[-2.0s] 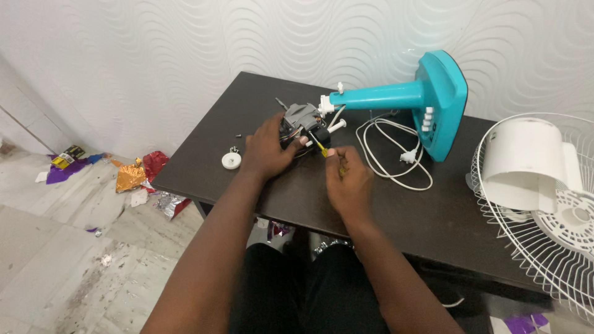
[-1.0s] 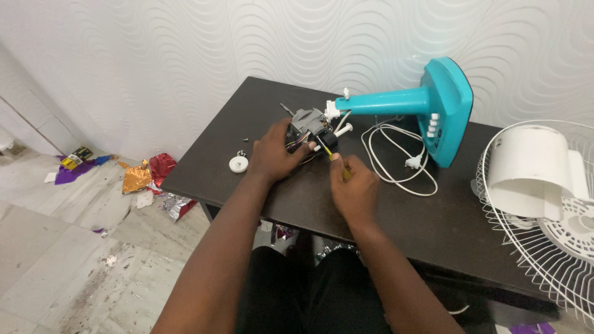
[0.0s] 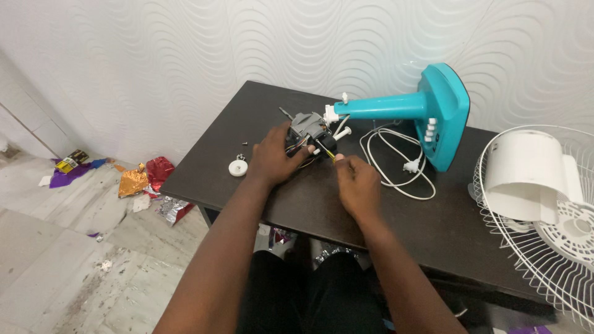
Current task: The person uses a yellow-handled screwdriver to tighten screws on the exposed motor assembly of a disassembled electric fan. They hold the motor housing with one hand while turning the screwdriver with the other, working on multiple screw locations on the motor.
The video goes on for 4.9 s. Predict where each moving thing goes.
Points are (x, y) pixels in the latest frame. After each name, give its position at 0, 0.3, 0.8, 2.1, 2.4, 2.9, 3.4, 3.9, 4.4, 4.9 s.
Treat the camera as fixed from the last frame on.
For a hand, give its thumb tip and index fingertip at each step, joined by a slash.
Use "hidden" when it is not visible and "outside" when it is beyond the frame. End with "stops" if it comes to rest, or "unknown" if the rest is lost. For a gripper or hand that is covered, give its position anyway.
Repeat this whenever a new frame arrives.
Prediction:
left hand: (313, 149)/(289, 121) (312, 150)/(288, 122) (314, 150)/(290, 122) (314, 150)/(290, 122) (313, 149)/(290, 122) (314, 150)/(291, 124) (313, 150)/(289, 123) (313, 150)/(290, 123) (311, 149)/(288, 120) (309, 150)/(310, 131)
right hand: (338, 157)/(338, 169) (341, 154)/(332, 170) (332, 157)/(346, 162) (335, 160)/(342, 166) (332, 163)/(339, 155) stops

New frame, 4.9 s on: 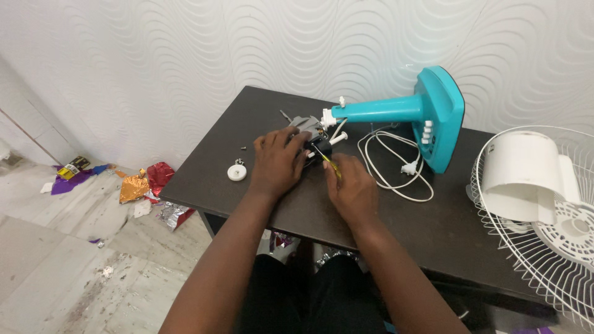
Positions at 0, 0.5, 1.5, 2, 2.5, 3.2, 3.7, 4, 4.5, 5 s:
yellow-handled screwdriver: (330, 163) (323, 160) (318, 158) (317, 160) (318, 166) (315, 161) (320, 166) (316, 161) stops
left hand: (306, 154)/(307, 135) (303, 155)/(306, 135) (301, 149)/(303, 142) (300, 150)/(303, 137) (298, 149)/(300, 136) stops
right hand: (327, 164)/(335, 157) (323, 169)/(326, 158) (320, 170)/(321, 155) (318, 172)/(319, 159) (315, 173)/(322, 161) (316, 175)/(318, 165) (315, 169)/(331, 176) (321, 176)/(322, 164) (313, 174)/(315, 166) (314, 170)/(320, 163)

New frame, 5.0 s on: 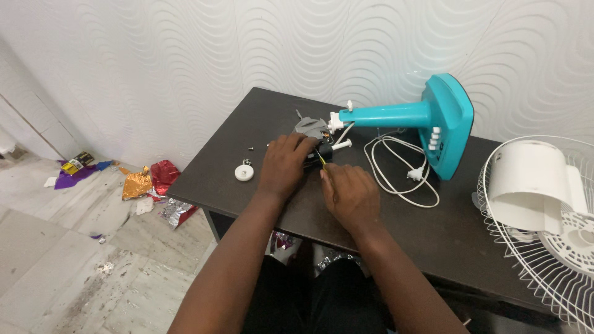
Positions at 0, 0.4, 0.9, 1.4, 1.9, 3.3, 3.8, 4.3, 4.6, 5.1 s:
yellow-handled screwdriver: (324, 165) (328, 169) (325, 165) (322, 165) (326, 171) (327, 176) (329, 176) (335, 176) stops
left hand: (304, 153)/(313, 140) (304, 153)/(314, 142) (306, 152)/(311, 144) (306, 152)/(312, 144) (305, 152)/(310, 145) (280, 149)/(280, 142) (237, 156)/(238, 154) (237, 157)/(239, 150) (240, 149)/(236, 141) (312, 167)/(295, 132)
right hand: (323, 174)/(329, 166) (324, 172)/(331, 166) (326, 177)/(324, 169) (324, 178)/(325, 170) (324, 178)/(329, 169) (325, 180)/(328, 172) (325, 177)/(329, 171) (332, 177)/(337, 172) stops

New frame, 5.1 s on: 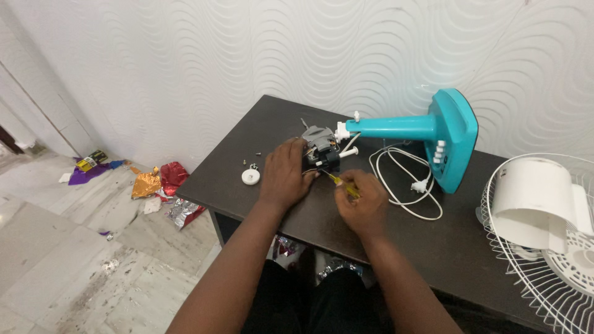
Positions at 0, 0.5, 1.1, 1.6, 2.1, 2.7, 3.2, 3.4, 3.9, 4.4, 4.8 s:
yellow-handled screwdriver: (342, 183) (342, 185) (347, 182) (349, 178) (349, 179) (344, 183) (344, 179) (347, 180) (357, 173) (356, 188) (371, 183)
left hand: (318, 173)/(304, 138) (322, 182)/(313, 140) (327, 174)/(326, 130) (328, 163)/(308, 134) (324, 160)/(314, 141) (314, 154)/(317, 134) (319, 154)/(315, 146) (318, 154)/(316, 143) (316, 154)/(318, 139) (322, 157)/(316, 140) (322, 154)/(315, 137)
right hand: (341, 182)/(343, 178) (343, 183)/(345, 177) (346, 181)/(349, 177) (351, 177)/(354, 175) (351, 179)/(354, 176) (346, 183)/(349, 179) (343, 177)/(348, 172) (345, 177)/(350, 174) (355, 171)/(358, 168) (366, 161)/(363, 176) (368, 161)/(370, 172)

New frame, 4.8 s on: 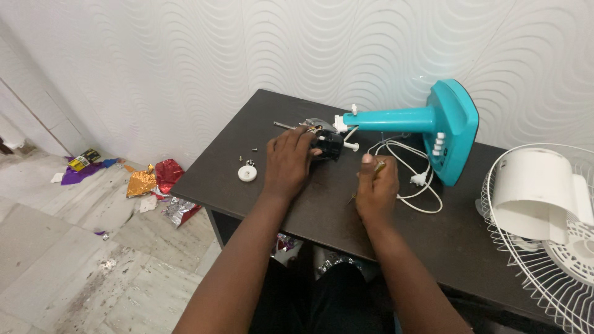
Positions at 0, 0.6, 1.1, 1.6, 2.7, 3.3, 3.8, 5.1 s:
yellow-handled screwdriver: (369, 178) (350, 165) (336, 162) (350, 160) (370, 162) (364, 156) (374, 162) (344, 172)
grey and black fan motor assembly: (319, 138) (321, 141) (321, 143) (326, 143) (327, 147) (327, 145) (329, 145) (325, 143)
left hand: (319, 149)/(311, 132) (313, 150)/(313, 141) (307, 151)/(312, 140) (309, 162)/(306, 129) (310, 157)/(304, 123) (325, 165)/(323, 127) (320, 161)/(320, 142) (316, 163)/(318, 143)
right hand: (365, 155)/(368, 166) (336, 165)/(348, 162) (322, 179)/(336, 141) (327, 163)/(347, 148) (353, 154)/(350, 152) (357, 151)/(353, 150) (370, 153)/(359, 150) (333, 170)/(334, 160)

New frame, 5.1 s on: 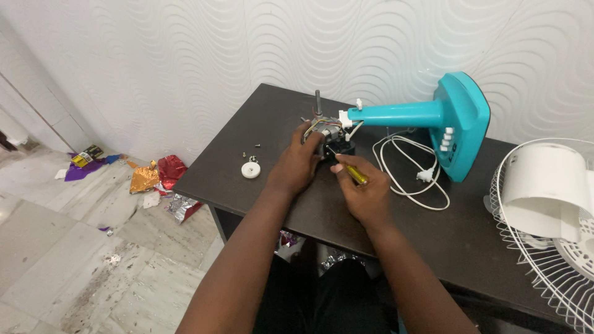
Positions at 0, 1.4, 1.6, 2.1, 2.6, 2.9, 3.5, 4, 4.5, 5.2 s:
yellow-handled screwdriver: (349, 168) (348, 164) (345, 166) (340, 163) (335, 164) (334, 161) (343, 165) stops
right hand: (337, 166)/(338, 156) (351, 158)/(351, 173) (347, 167)/(344, 178) (336, 161)/(344, 174) (333, 166)/(344, 178) (334, 167)/(339, 162) (340, 171)/(344, 156) stops

